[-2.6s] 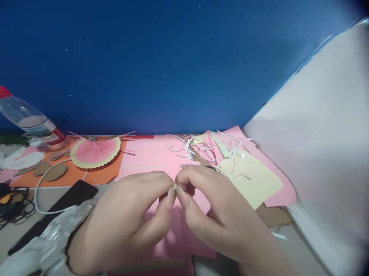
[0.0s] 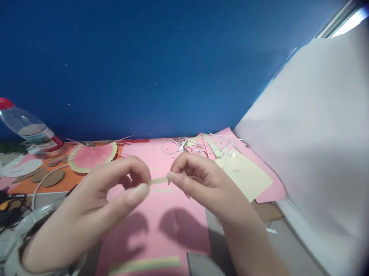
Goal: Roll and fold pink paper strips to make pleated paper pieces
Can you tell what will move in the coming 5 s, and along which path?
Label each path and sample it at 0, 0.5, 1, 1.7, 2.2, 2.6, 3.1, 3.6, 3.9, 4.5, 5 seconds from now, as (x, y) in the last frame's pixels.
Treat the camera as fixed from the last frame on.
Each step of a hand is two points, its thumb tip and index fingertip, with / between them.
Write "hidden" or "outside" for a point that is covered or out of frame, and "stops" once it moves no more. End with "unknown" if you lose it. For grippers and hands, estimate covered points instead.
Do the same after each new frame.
narrow yellow paper strip: (160, 181) (177, 207) (164, 215) (193, 212) (194, 199) (163, 203) (170, 204) (165, 212) stops
pink paper sheet with green and yellow borders: (146, 227) (146, 227) (146, 227) (146, 227) (152, 226) (179, 232) (187, 236) (183, 236) stops
right hand: (168, 175)/(175, 182) (182, 185)/(177, 196) (174, 207)/(179, 222) (195, 176)/(195, 186) (194, 194)/(200, 203) (161, 202)/(165, 206) (166, 203)/(169, 209) (160, 213)/(162, 218) stops

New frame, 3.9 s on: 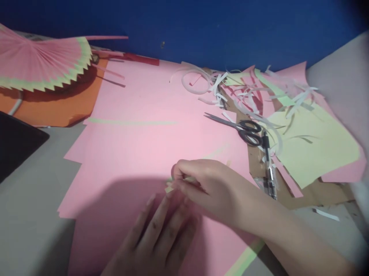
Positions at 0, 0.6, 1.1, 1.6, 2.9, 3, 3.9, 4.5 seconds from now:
narrow yellow paper strip: (189, 181) (189, 180) (188, 180) (187, 180) (175, 181) (175, 182) (179, 184) (188, 176)
left hand: (177, 244)/(193, 217) (177, 249)/(194, 224) (179, 248)/(193, 222) (182, 249)/(193, 222) (192, 267)/(191, 219) (181, 248)/(178, 204) (182, 264)/(171, 188) (182, 261)/(173, 185)
right hand: (180, 181)/(184, 191) (176, 180)/(185, 188) (178, 179)/(184, 189) (179, 180)/(186, 188) (178, 177)/(185, 192) (177, 176)/(185, 193) (180, 176)/(192, 201) (181, 178)/(199, 186)

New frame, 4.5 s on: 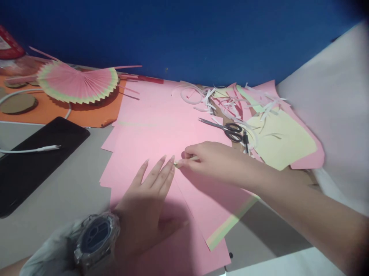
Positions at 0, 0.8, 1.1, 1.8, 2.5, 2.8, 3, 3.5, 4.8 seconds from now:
left hand: (185, 216)/(177, 167) (184, 214)/(177, 167) (184, 214)/(177, 167) (183, 204)/(183, 163) (175, 201)/(182, 168) (156, 206)/(168, 172) (182, 206)/(187, 167) (189, 200)/(191, 160) (193, 204)/(193, 171)
right hand: (183, 159)/(195, 168) (189, 158)/(200, 164) (188, 158)/(199, 164) (187, 158)/(198, 166) (188, 158)/(197, 166) (187, 159)/(196, 165) (187, 158)/(191, 163) (197, 164)/(197, 168) (196, 157)/(203, 166)

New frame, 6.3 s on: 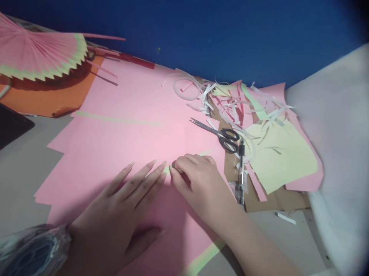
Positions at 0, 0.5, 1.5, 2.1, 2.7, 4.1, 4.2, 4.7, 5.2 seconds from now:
narrow yellow paper strip: (171, 169) (171, 169) (172, 166) (174, 167) (180, 167) (176, 166) (175, 166) (172, 168) (171, 169)
left hand: (161, 225)/(169, 178) (162, 225)/(168, 175) (163, 219)/(171, 172) (163, 219)/(170, 172) (162, 224)/(165, 177) (166, 231)/(170, 179) (165, 231)/(171, 180) (161, 229)/(173, 188) (160, 226)/(174, 186)
right hand: (176, 169)/(179, 178) (176, 169)/(178, 178) (178, 166)/(181, 171) (180, 165)/(183, 169) (186, 161)/(190, 169) (180, 158)/(191, 164) (179, 157)/(189, 163) (181, 156)/(187, 162) (183, 154)/(188, 162)

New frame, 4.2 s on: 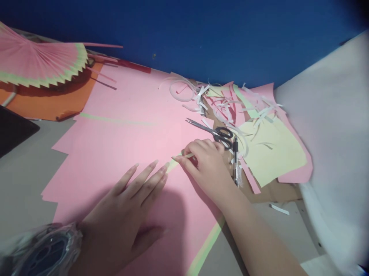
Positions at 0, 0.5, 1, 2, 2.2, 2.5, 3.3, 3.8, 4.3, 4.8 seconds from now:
narrow yellow paper strip: (174, 163) (171, 165) (170, 166) (163, 172) stops
pink paper sheet with green and yellow borders: (182, 209) (180, 211) (180, 211) (179, 215) stops
left hand: (165, 224)/(170, 176) (162, 223)/(172, 184) (161, 220)/(172, 182) (163, 222)/(167, 187) (163, 224)/(168, 187) (165, 225)/(170, 184) (165, 223)/(169, 181) (166, 227)/(170, 182) (166, 229)/(170, 182) (166, 228)/(172, 184)
right hand: (177, 155)/(186, 161) (179, 153)/(184, 159) (180, 152)/(185, 159) (172, 166)/(173, 170) (171, 166)/(173, 169) (171, 164)/(172, 168) (171, 162)/(172, 166) (171, 162)/(172, 166) (173, 160)/(178, 163) (177, 154)/(177, 158)

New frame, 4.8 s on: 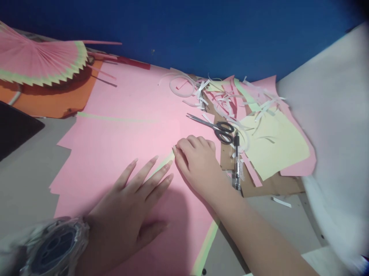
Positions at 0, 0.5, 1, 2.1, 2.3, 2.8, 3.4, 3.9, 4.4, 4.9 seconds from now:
narrow yellow paper strip: (164, 163) (164, 162) (164, 163) (168, 159) (167, 162) (156, 170) (157, 181) (139, 188) (133, 193) (130, 186)
pink paper sheet with green and yellow borders: (178, 209) (178, 209) (178, 209) (181, 205) (183, 207) (179, 211) (177, 217) (169, 223) (168, 232) (160, 225)
black-handled scissors: (214, 126) (214, 126) (214, 126) (214, 126) (214, 126) (214, 126) (214, 126) (217, 127) (217, 130) (196, 135)
left hand: (168, 219)/(174, 177) (169, 219)/(173, 176) (170, 219)/(174, 176) (166, 218)/(170, 176) (167, 227)/(176, 184) (163, 195)/(156, 150) (161, 191)/(160, 169) (155, 171)/(156, 177) (156, 169)/(150, 183) (152, 164)/(153, 171)
right hand: (178, 149)/(178, 152) (177, 150)/(177, 153) (177, 149)/(177, 151) (183, 143)/(184, 143) (188, 139)/(183, 142) (177, 162)/(180, 147) (172, 174)/(172, 144) (232, 133)/(229, 123) (231, 136)/(226, 132) (206, 146)/(200, 140)

